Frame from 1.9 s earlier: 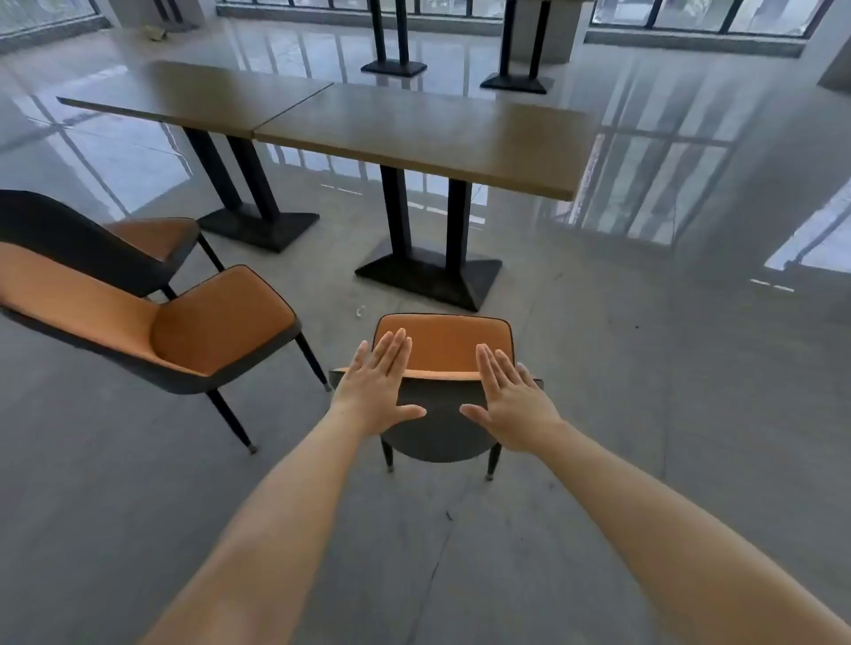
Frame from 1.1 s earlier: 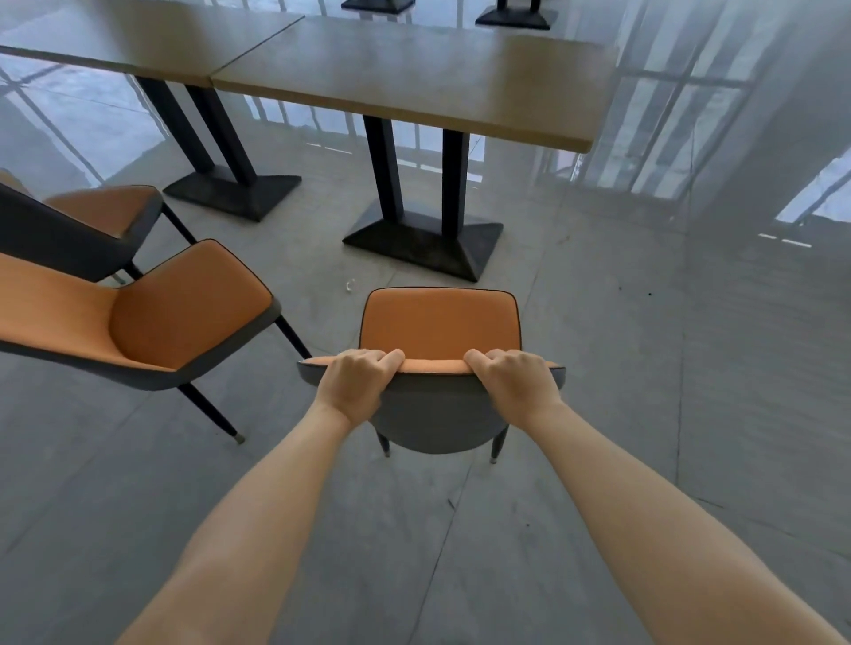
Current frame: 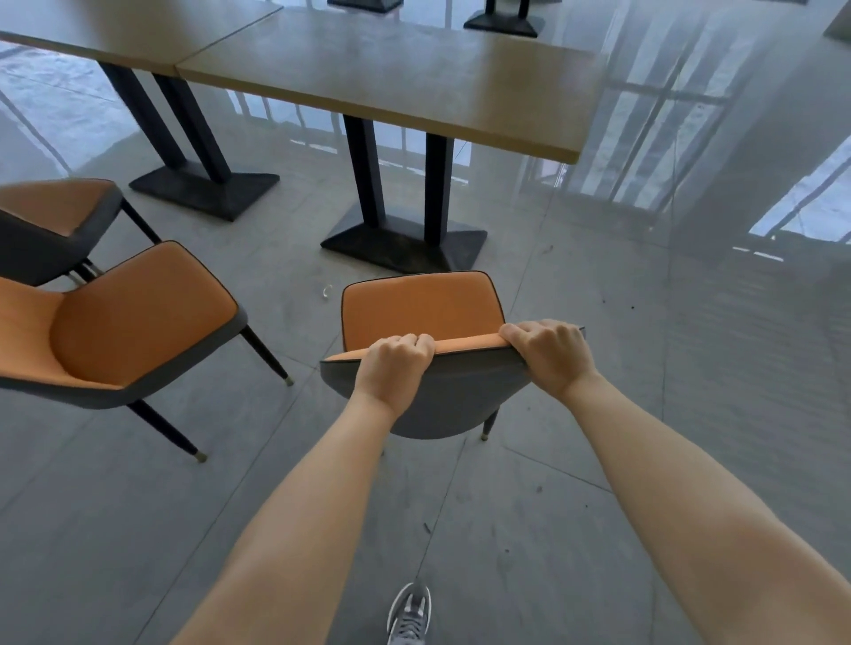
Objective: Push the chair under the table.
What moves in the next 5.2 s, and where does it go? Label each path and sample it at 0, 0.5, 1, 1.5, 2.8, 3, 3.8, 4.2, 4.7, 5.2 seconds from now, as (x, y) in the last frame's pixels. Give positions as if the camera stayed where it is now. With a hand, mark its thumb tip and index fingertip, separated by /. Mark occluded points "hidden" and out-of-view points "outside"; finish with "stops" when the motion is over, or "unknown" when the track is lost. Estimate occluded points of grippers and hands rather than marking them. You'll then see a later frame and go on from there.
orange and grey chair: (439, 355) (405, 326) (402, 329) (408, 326) (302, 300) stops
left hand: (400, 380)/(413, 370) (329, 318)/(341, 310) (333, 332)/(340, 323) (354, 335)/(363, 315) (384, 328)/(368, 278) (356, 327)/(325, 263) outside outside outside outside
right hand: (526, 359)/(518, 348) (446, 322)/(440, 312) (445, 326)/(437, 308) (482, 331)/(466, 300) (432, 319)/(452, 279) (417, 311)/(444, 248) outside outside outside outside

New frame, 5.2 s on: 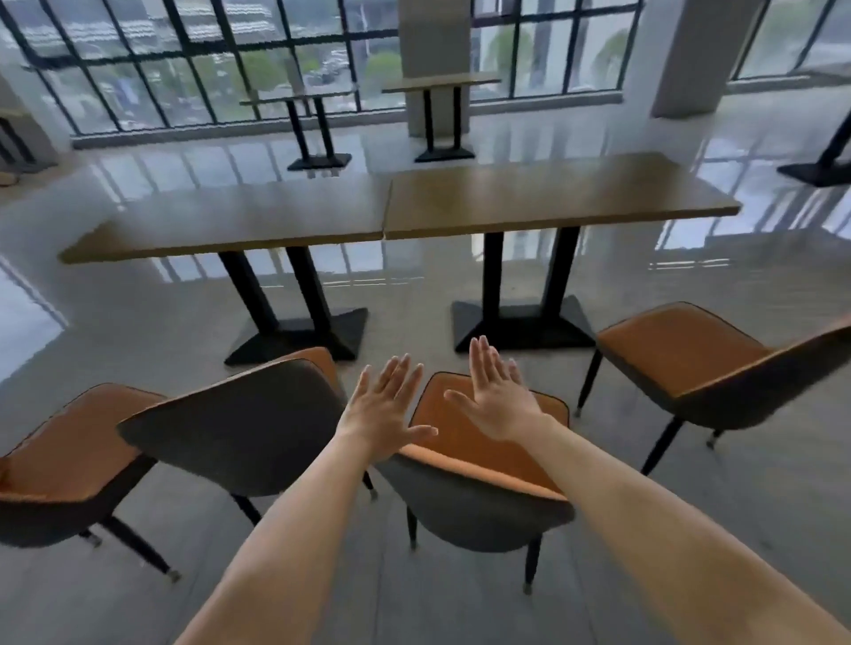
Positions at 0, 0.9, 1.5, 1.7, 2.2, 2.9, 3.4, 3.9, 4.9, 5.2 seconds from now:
orange and grey chair: (479, 472) (479, 470) (474, 444) (481, 429) (499, 386) (508, 359) (511, 352) stops
orange and grey chair: (246, 426) (246, 426) (246, 426) (246, 426) (246, 426) (246, 426) (246, 426) (246, 426) (265, 422) (270, 415)
left hand: (436, 423)/(418, 358) (397, 451)/(419, 442) (387, 411)/(400, 408) (398, 399)/(408, 397) (443, 355)/(453, 347) (455, 321)/(463, 312) (455, 303)/(449, 270) (305, 307)/(284, 261) (173, 420)/(180, 403) (184, 411)/(193, 397)
right hand: (445, 391)/(473, 339) (499, 492)/(494, 477) (479, 480)/(468, 459) (493, 456)/(485, 432) (534, 381)/(527, 361) (536, 332)/(533, 318) (498, 315)/(515, 283) (363, 293)/(382, 248) (261, 394)/(265, 377) (266, 381)/(273, 369)

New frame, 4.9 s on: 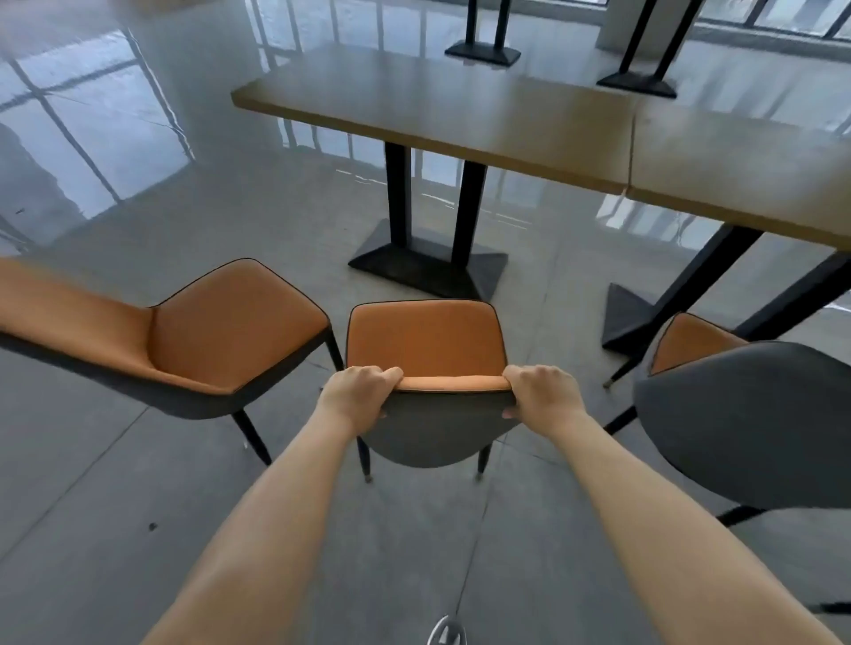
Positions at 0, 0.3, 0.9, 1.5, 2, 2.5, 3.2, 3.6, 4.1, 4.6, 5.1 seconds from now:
orange and grey chair: (428, 386) (434, 380) (465, 334) (472, 318) (465, 322) stops
orange and grey chair: (186, 346) (186, 346) (186, 346) (186, 346) (186, 346) (186, 346) (186, 346) (186, 346) (169, 328) (171, 303) (191, 249)
left hand: (385, 397)/(395, 374) (396, 386)/(408, 368) (441, 299)/(449, 292) (461, 289)/(464, 264) (334, 216)/(317, 156) outside outside outside outside/(15, 260) (21, 254)/(53, 253) (91, 199)/(116, 201)
right hand: (504, 404)/(511, 379) (513, 387)/(523, 370) (540, 308)/(548, 296) (539, 300)/(550, 270) (409, 201)/(442, 142) outside outside outside (5, 328)/(46, 304) (58, 331)/(70, 303) (134, 259)/(143, 241)

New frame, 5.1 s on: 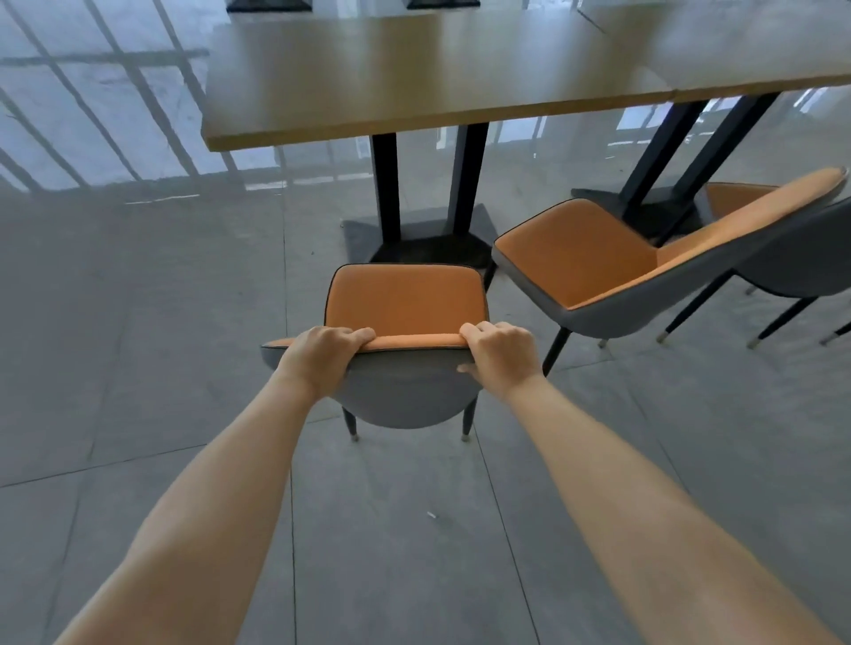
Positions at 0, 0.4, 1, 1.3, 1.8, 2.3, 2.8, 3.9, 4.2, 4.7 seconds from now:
orange and grey chair: (406, 346) (383, 297) (364, 280) (361, 278) (361, 278) (361, 278) (376, 290) (380, 328) (383, 331) (380, 337)
left hand: (345, 351)/(367, 335) (327, 291)/(351, 275) (343, 290)/(341, 261) (327, 190)/(316, 136) (256, 98)/(243, 17) (322, 309)/(296, 220) (315, 293)/(314, 270) (329, 340)/(323, 325) (329, 341)/(323, 325) (314, 344)/(309, 327)
right hand: (468, 386)/(479, 358) (424, 298)/(435, 279) (403, 291)/(428, 257) (426, 194)/(462, 147) (382, 157)/(430, 60) (393, 313)/(425, 238) (425, 307)/(428, 278) (470, 308)/(458, 302) (468, 309)/(456, 302) (453, 318)/(443, 306)

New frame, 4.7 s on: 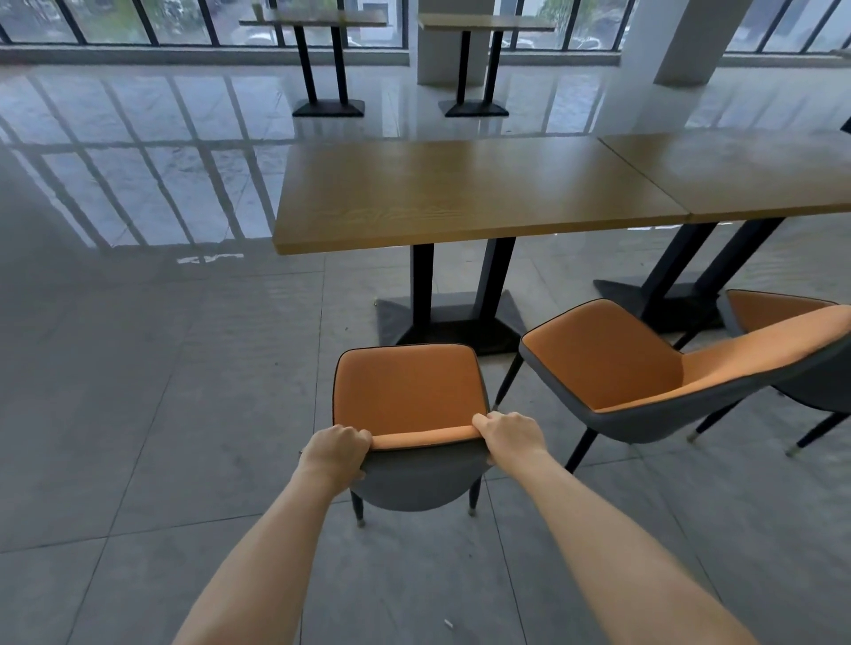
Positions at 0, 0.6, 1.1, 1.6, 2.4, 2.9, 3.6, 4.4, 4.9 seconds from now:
orange and grey chair: (652, 374) (652, 374) (652, 374) (652, 374) (657, 366) (647, 377) (634, 398) (625, 396) (623, 393)
left hand: (364, 456)/(360, 438) (490, 388)/(457, 334) (801, 381)/(770, 316) outside/(850, 289) (798, 359)/(788, 340) (787, 369)/(782, 355) (756, 401)/(756, 374) (776, 405)/(758, 372) outside
right hand: (493, 440)/(484, 427) (551, 415)/(572, 346) outside outside (833, 343)/(810, 303) (832, 348)/(826, 333) (831, 390)/(824, 374) (824, 392)/(809, 367) outside

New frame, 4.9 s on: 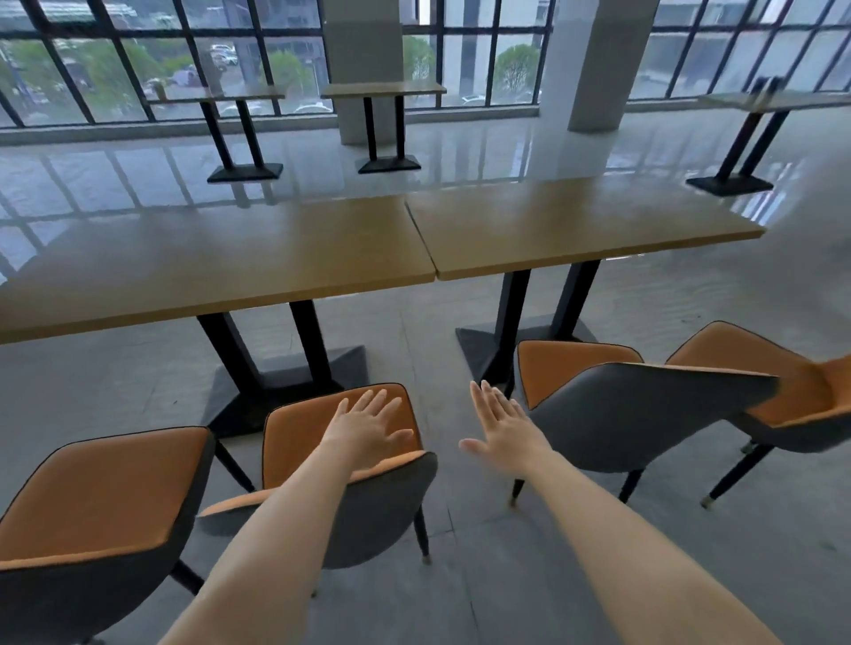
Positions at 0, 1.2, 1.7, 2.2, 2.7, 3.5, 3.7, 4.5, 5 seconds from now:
orange and grey chair: (618, 406) (626, 392) (633, 395) (627, 403) (640, 383) stops
left hand: (409, 426)/(398, 389) (666, 396)/(649, 372) (662, 383)/(657, 383) (678, 394)/(673, 397) (724, 403)/(678, 363) outside outside outside outside
right hand: (458, 432)/(474, 375) (736, 397)/(734, 347) (746, 383)/(722, 378) (750, 381)/(726, 378) (765, 379)/(738, 348) outside outside outside outside

